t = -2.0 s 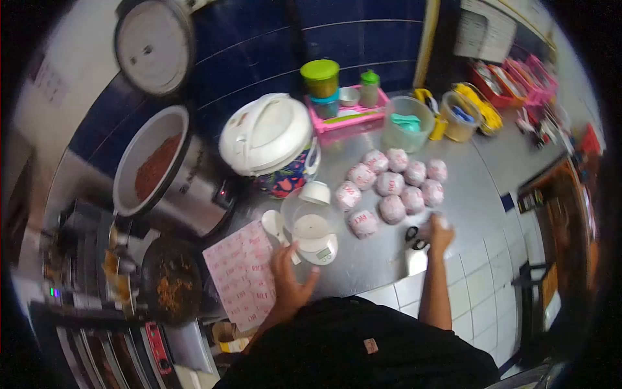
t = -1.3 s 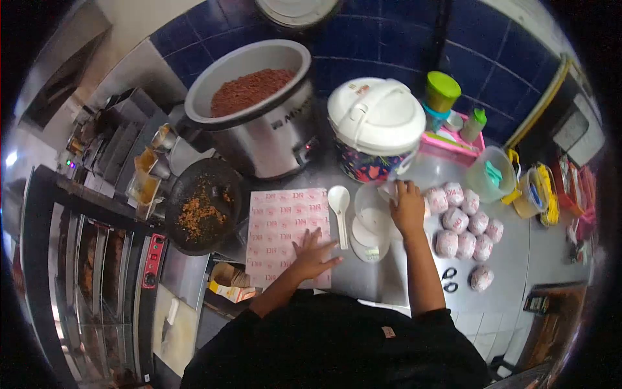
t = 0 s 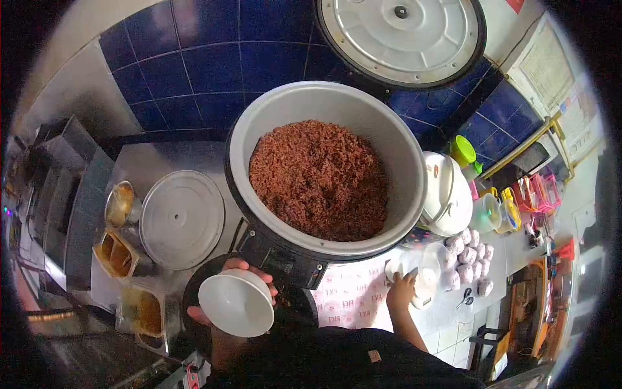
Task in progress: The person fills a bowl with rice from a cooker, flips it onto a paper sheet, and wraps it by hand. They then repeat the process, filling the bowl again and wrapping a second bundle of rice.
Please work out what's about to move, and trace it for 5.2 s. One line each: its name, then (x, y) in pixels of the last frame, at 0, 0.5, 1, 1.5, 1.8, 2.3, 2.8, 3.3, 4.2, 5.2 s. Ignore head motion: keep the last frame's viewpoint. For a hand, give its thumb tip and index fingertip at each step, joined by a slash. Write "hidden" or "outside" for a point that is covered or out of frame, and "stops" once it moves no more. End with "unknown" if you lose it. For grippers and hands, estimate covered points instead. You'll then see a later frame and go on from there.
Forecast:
small white bowl: (236, 302) (240, 305) (243, 308) (248, 306) (248, 308) (292, 198) (314, 166) (294, 160) (278, 168) (345, 174)
white rice paddle: (394, 272) (462, 238) (324, 129) (346, 173) (333, 204) (371, 149) (361, 115) (340, 133) (332, 213) (391, 142)
molded portion of red rice: hidden hidden hidden hidden hidden hidden (313, 135) (298, 135) (282, 141) (350, 140)
left hand: (179, 307)/(241, 259) (187, 316)/(238, 258) (191, 320)/(240, 259) (203, 333)/(246, 267) (201, 334)/(239, 260) (243, 172)/(271, 151) (277, 126)/(307, 118) (255, 128)/(285, 120) (239, 134)/(269, 125) (309, 131)/(336, 124)
right hand: (397, 282)/(398, 275) (466, 252)/(458, 257) (336, 129)/(332, 124) (340, 191)/(337, 187) (348, 215)/(342, 209) (388, 158)/(376, 157) (397, 139)/(378, 102) (320, 153)/(324, 149) (340, 216)/(343, 213) (407, 154)/(402, 121)

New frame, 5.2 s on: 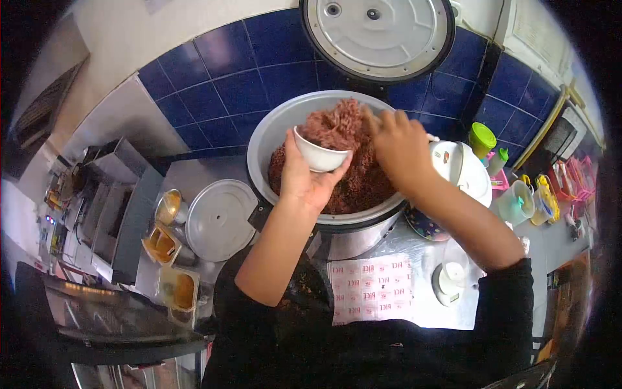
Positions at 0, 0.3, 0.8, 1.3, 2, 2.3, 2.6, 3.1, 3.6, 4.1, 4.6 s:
small white bowl: (320, 154) (315, 152) (303, 154) (306, 157) (311, 156) (306, 153) (307, 156) (293, 152) stops
white rice paddle: (362, 124) (355, 104) (327, 147) (319, 131) (329, 114) (334, 110) (331, 136) (351, 113) (349, 186) stops
molded portion of red rice: (328, 129) (316, 133) (303, 135) (311, 148) (319, 142) (312, 138) (302, 141) (296, 138) (300, 138) (301, 139) (292, 137)
left hand: (291, 126)/(317, 119) (286, 126)/(312, 118) (274, 125)/(295, 120) (280, 125)/(304, 118) (284, 124)/(306, 119) (274, 126)/(301, 116) (277, 134)/(302, 123) (258, 134)/(278, 122) (260, 134)/(278, 123) (261, 135)/(279, 123) (256, 136)/(279, 120)
right hand: (380, 133)/(368, 105) (383, 118)/(375, 89) (344, 160)/(337, 152) (332, 144)/(344, 151) (348, 124)/(367, 137) (352, 113)/(369, 132) (346, 142)/(367, 150) (366, 112)/(375, 120) (376, 133)/(380, 134) (374, 154)/(392, 124) outside/(453, 359)

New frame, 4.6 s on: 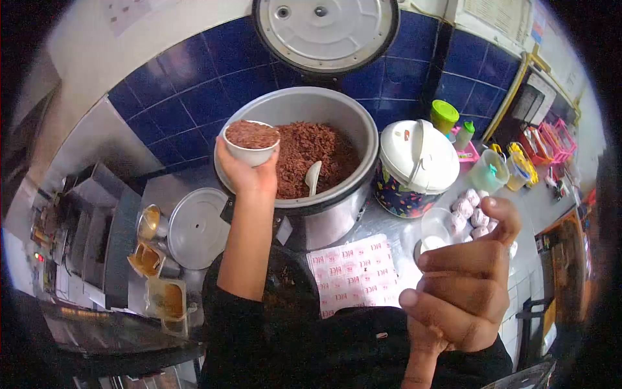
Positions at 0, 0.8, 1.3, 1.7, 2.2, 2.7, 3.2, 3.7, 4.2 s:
small white bowl: (251, 145) (351, 305) (361, 318) (349, 290) (357, 287) (439, 259) (440, 239) (447, 235) (447, 235)
molded portion of red rice: (252, 134) (330, 295) (352, 315) (351, 308) (349, 298) (348, 290) stops
left hand: (217, 136)/(237, 120) (317, 311)/(339, 274) (338, 322)/(356, 306) (351, 290)/(336, 283) (369, 288)/(354, 277) (392, 308)/(380, 296) (338, 325)/(325, 322) (333, 330)/(329, 326) (330, 321)/(326, 314)
right hand: (393, 371)/(417, 302) (482, 370)/(491, 377) (513, 380)/(516, 374) (507, 325)/(513, 323) (455, 290)/(452, 284) (435, 274)/(450, 239) (426, 251)/(437, 233) (381, 321)/(378, 313) (370, 317)/(368, 313)

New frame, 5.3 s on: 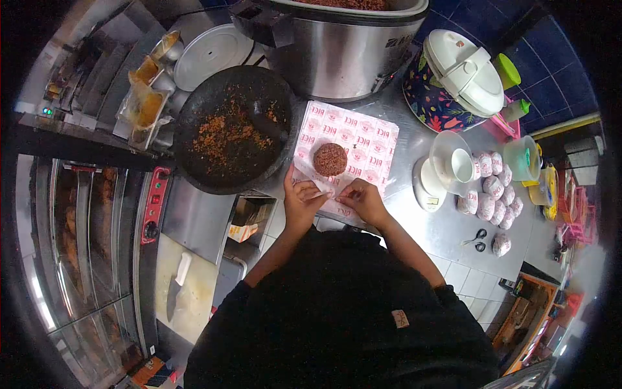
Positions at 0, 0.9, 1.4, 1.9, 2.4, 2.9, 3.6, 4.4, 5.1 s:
pink printed wrapping sheet: (344, 159) (345, 158) (345, 158) (345, 159) (344, 159) (343, 159) (342, 162) (342, 174) (343, 171)
molded portion of red rice: (329, 159) (329, 159) (329, 159) (329, 159) (329, 159) (329, 159) (335, 168) (338, 180) (336, 170)
left hand: (328, 192)/(294, 163) (328, 194)/(298, 162) (328, 195)/(298, 164) (332, 192)/(308, 170) (358, 193)/(357, 177) (341, 196)/(346, 189) (308, 197)/(315, 190) (320, 202)/(322, 187) (314, 173)/(310, 166)
right hand: (340, 197)/(344, 195) (342, 202)/(343, 198) (342, 198)/(343, 195) (362, 207)/(361, 200) (367, 203)/(374, 197) (372, 209)/(378, 200) (375, 198)/(372, 191) (373, 211)/(370, 204) (372, 184)/(381, 180)

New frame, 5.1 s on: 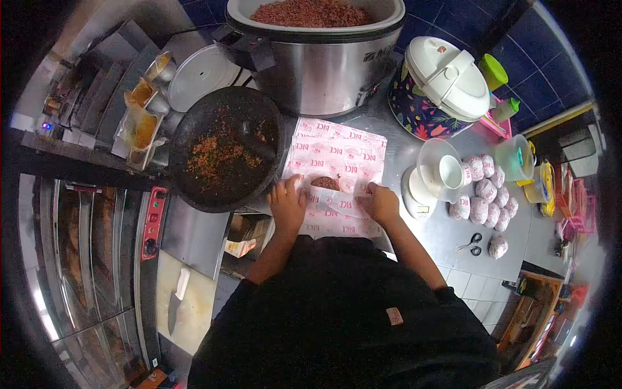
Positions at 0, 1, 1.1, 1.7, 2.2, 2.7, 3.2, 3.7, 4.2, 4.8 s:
pink printed wrapping sheet: (332, 185) (328, 172) (328, 173) (327, 191) (330, 196) (329, 188) (330, 189) (333, 187) stops
left hand: (303, 189)/(299, 182) (330, 203)/(325, 191) (330, 204)/(325, 191) (317, 193)/(324, 177) (302, 207)/(306, 192) (305, 182)/(306, 166) (303, 189)/(288, 178) (302, 187)/(291, 176) (307, 187)/(306, 182) (313, 198)/(311, 177)
right hand: (360, 197)/(369, 192) (342, 158)/(346, 141) (342, 160)/(344, 149) (337, 208)/(324, 189) (355, 208)/(346, 199) (351, 184)/(354, 167) (368, 200)/(371, 176) (370, 188)/(372, 176) (375, 184)/(377, 181) (362, 191)/(363, 176)

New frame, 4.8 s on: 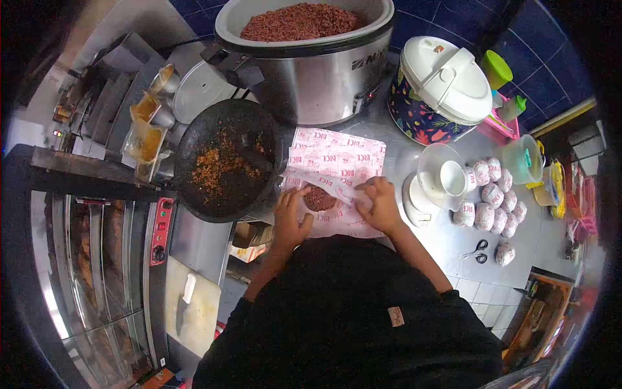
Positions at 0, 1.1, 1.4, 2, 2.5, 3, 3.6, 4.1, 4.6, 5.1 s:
small white bowl: (450, 178) (449, 182) (442, 175) (379, 194) (336, 175) (317, 189) (310, 201) (320, 195) (322, 191) (438, 183)
left hand: (308, 210)/(306, 188) (295, 220)/(289, 208) (300, 216)/(291, 204) (292, 212)/(282, 208) (294, 212)/(288, 209) (294, 210)/(290, 201) (300, 211)/(298, 198) (298, 212)/(295, 193) (295, 218)/(296, 203) (298, 230)/(308, 216)
right hand: (358, 201)/(359, 186) (458, 186)/(465, 185) (455, 177)/(462, 174) (396, 181)/(379, 175) (334, 182)/(336, 160) (313, 196)/(314, 169) (307, 206)/(303, 185) (318, 204)/(313, 183) (322, 205)/(313, 178) (429, 179)/(452, 170)

